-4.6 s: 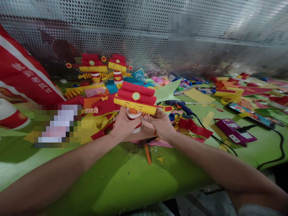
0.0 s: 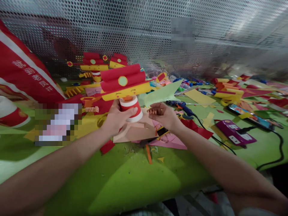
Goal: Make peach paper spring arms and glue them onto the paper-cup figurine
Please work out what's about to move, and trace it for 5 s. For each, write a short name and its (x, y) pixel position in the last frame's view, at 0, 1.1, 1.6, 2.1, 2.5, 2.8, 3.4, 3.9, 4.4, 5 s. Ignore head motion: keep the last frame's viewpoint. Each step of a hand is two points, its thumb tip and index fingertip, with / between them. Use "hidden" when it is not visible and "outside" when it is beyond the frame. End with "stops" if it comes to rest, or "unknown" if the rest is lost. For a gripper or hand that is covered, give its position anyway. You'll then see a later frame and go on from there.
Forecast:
red and yellow paper-cup figurine: (127, 95) (123, 94) (125, 94) (121, 94) (123, 95) (124, 96) stops
peach paper spring: (153, 112) (158, 116) stops
blue hot glue gun: (182, 106) (181, 106) (181, 106) (187, 91) (173, 94) (168, 96) (165, 97) stops
left hand: (136, 107)/(127, 99) (131, 104)/(127, 99) (132, 106)/(126, 97) (129, 104)/(125, 103) (126, 105)/(128, 104) (127, 106)/(126, 104) (130, 107)/(129, 104) stops
right hand: (148, 117)/(150, 108) (183, 106)/(187, 110) (177, 108)/(185, 113) (182, 102)/(187, 100) (167, 109)/(171, 107) (165, 109)/(171, 112) (163, 109)/(165, 111) (162, 109)/(167, 113) stops

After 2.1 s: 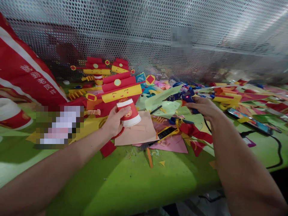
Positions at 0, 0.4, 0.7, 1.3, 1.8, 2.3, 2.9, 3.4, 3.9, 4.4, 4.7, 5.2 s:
blue hot glue gun: (187, 96) (174, 99) (169, 101) (166, 102) (166, 103) (166, 103) (166, 102) (166, 102) (165, 102) (187, 91) (189, 100) (182, 108)
left hand: (130, 108)/(127, 106) (129, 108)/(130, 107) (129, 109)/(128, 107) (132, 111)/(130, 107) (132, 111)/(130, 108) (131, 110)/(130, 108) (132, 110)/(130, 108) (132, 110)/(131, 107) (131, 110)/(130, 107) (132, 109)/(132, 108) (133, 111)/(131, 109) (134, 112)/(133, 108)
right hand: (182, 106)/(187, 104) (167, 113)/(172, 111) (166, 113)/(172, 116) (165, 113)/(166, 115) (163, 113)/(168, 117) (164, 114)/(168, 117) (164, 113)/(170, 118) (163, 113)/(169, 117) (166, 112)/(167, 116) (180, 94)/(183, 98) (181, 104)/(189, 106) (165, 113)/(168, 115)

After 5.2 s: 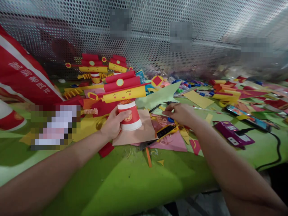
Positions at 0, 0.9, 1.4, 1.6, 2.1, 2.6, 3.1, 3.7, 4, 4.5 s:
red and yellow paper-cup figurine: (126, 100) (132, 106) (134, 107) (135, 108) (136, 109) stops
peach paper spring: (158, 119) (155, 114) (154, 113) (153, 114) stops
left hand: (132, 112)/(130, 107) (138, 119)/(135, 111) (142, 121)/(137, 113) (143, 123)/(137, 114) (145, 123)/(140, 114) stops
right hand: (164, 112)/(166, 113) (152, 113)/(153, 111) (149, 115)/(149, 115) (149, 116)/(148, 115) (147, 116)/(150, 118) (144, 118)/(147, 118) (143, 120)/(148, 118) (144, 119)/(149, 120) (144, 119)/(149, 119) (143, 120)/(147, 118)

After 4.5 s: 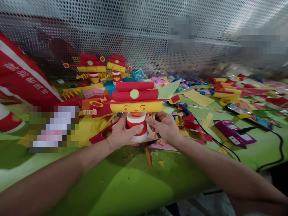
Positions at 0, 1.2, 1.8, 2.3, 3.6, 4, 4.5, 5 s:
red and yellow paper-cup figurine: (136, 111) (136, 111) (134, 108) (132, 107) (135, 110) (136, 111) (136, 112) (133, 107)
right hand: (142, 121)/(147, 119) (142, 120)/(147, 119) (146, 119)/(146, 115) (150, 115)/(150, 112) (148, 119)/(149, 117) (148, 121)/(150, 119) (147, 120)/(148, 119) (150, 115)/(150, 114)

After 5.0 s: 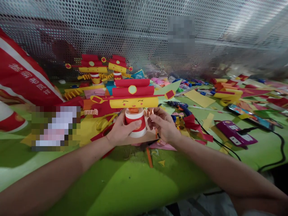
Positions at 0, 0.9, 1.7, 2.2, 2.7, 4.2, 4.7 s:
red and yellow paper-cup figurine: (134, 107) (131, 102) (124, 99) (122, 96) (118, 97) (124, 100) (124, 100)
peach paper spring: (150, 112) (147, 108) (139, 102) (137, 96) hidden hidden hidden
blue hot glue gun: (182, 107) (182, 107) (180, 106) (187, 99) (192, 93) (162, 113) (158, 114)
left hand: (143, 121)/(139, 113) (141, 116)/(135, 106) (136, 111)/(127, 104) (133, 112)/(128, 102) (135, 112)/(129, 104) (135, 112)/(123, 101) (135, 112)/(123, 98)
right hand: (151, 115)/(151, 113) (148, 113)/(147, 112) (181, 110)/(184, 111) (186, 102)/(187, 102) (184, 92)/(190, 93) (158, 121)/(154, 112) (156, 122)/(154, 111)

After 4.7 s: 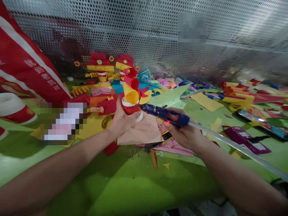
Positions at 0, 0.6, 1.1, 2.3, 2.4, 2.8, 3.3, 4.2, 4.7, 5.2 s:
red and yellow paper-cup figurine: (131, 99) (131, 99) (131, 99) (131, 98) (131, 99) (130, 99) (130, 98) (123, 85) (124, 83) (135, 90)
blue hot glue gun: (167, 115) (168, 114) (168, 113) (168, 113) (168, 113) (169, 113) (170, 112) (196, 100) (192, 104) (188, 109)
left hand: (141, 112)/(130, 97) (142, 112)/(131, 97) (142, 112)/(130, 100) (141, 112)/(131, 101) (142, 112)/(131, 102) (142, 112)/(131, 101) (142, 111)/(132, 101) (130, 103)/(127, 94) (127, 100)/(127, 97) (135, 106)/(131, 100)
right hand: (164, 123)/(161, 112) (164, 122)/(162, 112) (164, 121)/(162, 113) (166, 122)/(162, 113) (166, 123)/(161, 114) (167, 121)/(162, 113) (166, 120)/(162, 112) (196, 100)/(195, 102) unknown

